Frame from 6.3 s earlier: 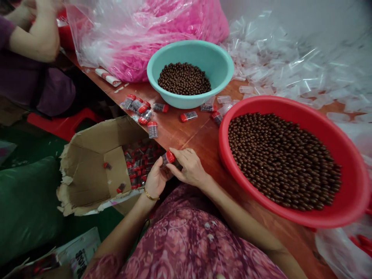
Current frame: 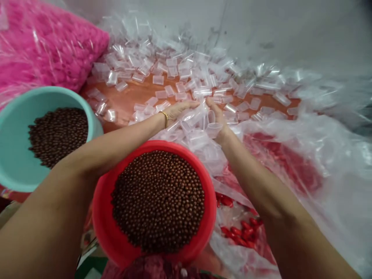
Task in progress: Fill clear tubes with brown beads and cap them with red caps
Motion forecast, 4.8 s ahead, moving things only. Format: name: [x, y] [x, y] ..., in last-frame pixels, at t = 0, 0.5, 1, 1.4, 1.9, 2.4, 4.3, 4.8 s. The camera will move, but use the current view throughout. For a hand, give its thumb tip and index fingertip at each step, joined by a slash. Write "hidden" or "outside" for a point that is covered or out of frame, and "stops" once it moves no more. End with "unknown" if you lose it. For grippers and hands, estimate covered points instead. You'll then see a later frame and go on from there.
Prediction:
bunch of empty clear tubes: [196, 120] [165, 163] [156, 162] stops
clear tube: hidden hidden [143, 228] [149, 212] [148, 221] [171, 203] [148, 250] [151, 254]
red cap: hidden hidden hidden hidden hidden [248, 229] hidden [168, 244]
left hand: [200, 105]/[205, 112] [161, 172]/[162, 160] [132, 240]/[135, 219] [149, 223]/[154, 205] [143, 227]/[147, 215] [172, 213]/[174, 208] [155, 274]/[158, 241] outside/[165, 249]
right hand: [205, 97]/[189, 106] [150, 170]/[160, 137] [235, 226]/[227, 216] [224, 203]/[230, 191] [239, 219]/[243, 210] [248, 233]/[244, 213] unknown

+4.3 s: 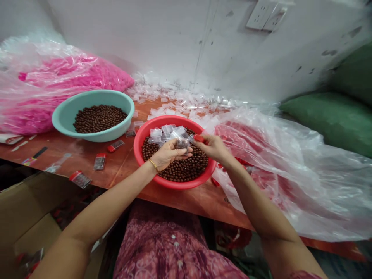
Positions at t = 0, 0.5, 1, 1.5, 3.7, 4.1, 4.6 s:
red plastic basin of brown beads: [176, 152] [176, 152] [176, 152] [176, 152] [173, 151] [178, 163] [177, 164]
clear tube: [182, 143] [184, 149] [184, 156] [185, 156] hidden [126, 143] [126, 143]
red cap: hidden [193, 142] [186, 148] [190, 152] hidden [131, 138] [131, 138]
red cap: hidden hidden hidden hidden [227, 165] [241, 156] [212, 159]
left hand: [189, 151]/[186, 145] [195, 157]/[190, 152] [188, 162]/[187, 158] [188, 160]/[188, 159] [143, 146]/[135, 138] [145, 173]/[134, 165] [177, 163]/[176, 166]

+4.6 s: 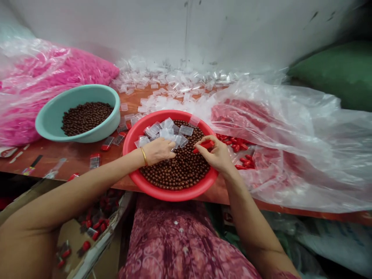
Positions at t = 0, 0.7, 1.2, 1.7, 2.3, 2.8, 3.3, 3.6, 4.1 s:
clear tube: [173, 146] [178, 163] [180, 166] [174, 162] [185, 148] [183, 153] [182, 150] [181, 149] [184, 157]
red cap: [206, 145] [202, 145] [203, 144] [204, 143] [207, 140] [194, 139] [189, 142] [189, 140] [191, 155]
left hand: [171, 154]/[171, 157] [178, 160]/[169, 162] [177, 161]/[181, 162] [171, 163]/[167, 166] [188, 158]/[188, 150] [193, 157]/[189, 154] [189, 158]/[189, 152] [188, 156]/[189, 150] [188, 163]/[189, 158]
right hand: [196, 145]/[198, 145] [192, 147]/[195, 148] [194, 146]/[196, 148] [194, 145]/[197, 148] [208, 136]/[202, 143] [194, 139]/[193, 141] [190, 143]/[187, 151] [189, 143]/[180, 141] [195, 146]/[183, 150]

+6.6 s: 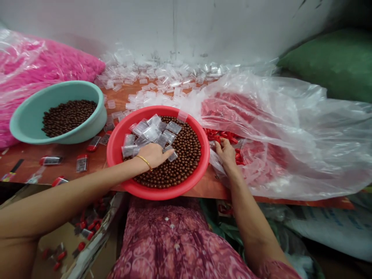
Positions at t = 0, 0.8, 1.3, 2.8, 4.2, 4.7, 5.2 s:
clear tube: [171, 154] [174, 148] [176, 144] [180, 161] [63, 160] stops
red cap: [221, 141] [222, 140] hidden [189, 158] [67, 152] stops
red cap: hidden hidden hidden hidden [225, 148] [230, 151] [236, 147]
left hand: [175, 150]/[160, 162] [165, 157]/[165, 160] [179, 152]/[179, 146] [178, 168]/[176, 162] [142, 155]/[141, 156] [174, 145]/[175, 145] [164, 147]/[163, 151]

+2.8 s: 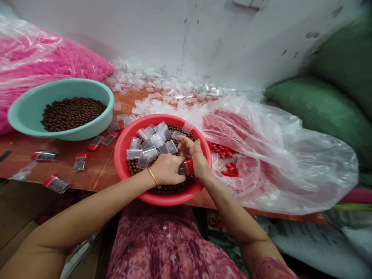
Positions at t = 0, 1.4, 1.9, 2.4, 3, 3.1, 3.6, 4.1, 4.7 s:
clear tube: [183, 168] [62, 155] stops
red cap: [189, 167] [67, 147] stops
clear tube: hidden [153, 152] hidden hidden [183, 144] [183, 143] [184, 157] [184, 155] [179, 156]
red cap: hidden [222, 160] [226, 164] [232, 161] [235, 154] [232, 151] [199, 148] [193, 148] [185, 149]
left hand: [184, 175]/[181, 169] [150, 159]/[148, 159] [180, 152]/[180, 152] [169, 153]/[168, 157] [187, 151]/[186, 143] [188, 153]/[186, 144] [191, 164]/[187, 159] [190, 163]/[187, 159] [186, 165]/[185, 157]
right hand: [199, 138]/[176, 137] [224, 162]/[226, 160] [229, 164]/[230, 161] [234, 165]/[233, 158] [234, 159]/[228, 161] [227, 159]/[223, 158] [204, 151]/[196, 151] [195, 154]/[190, 145] [193, 157]/[185, 144]

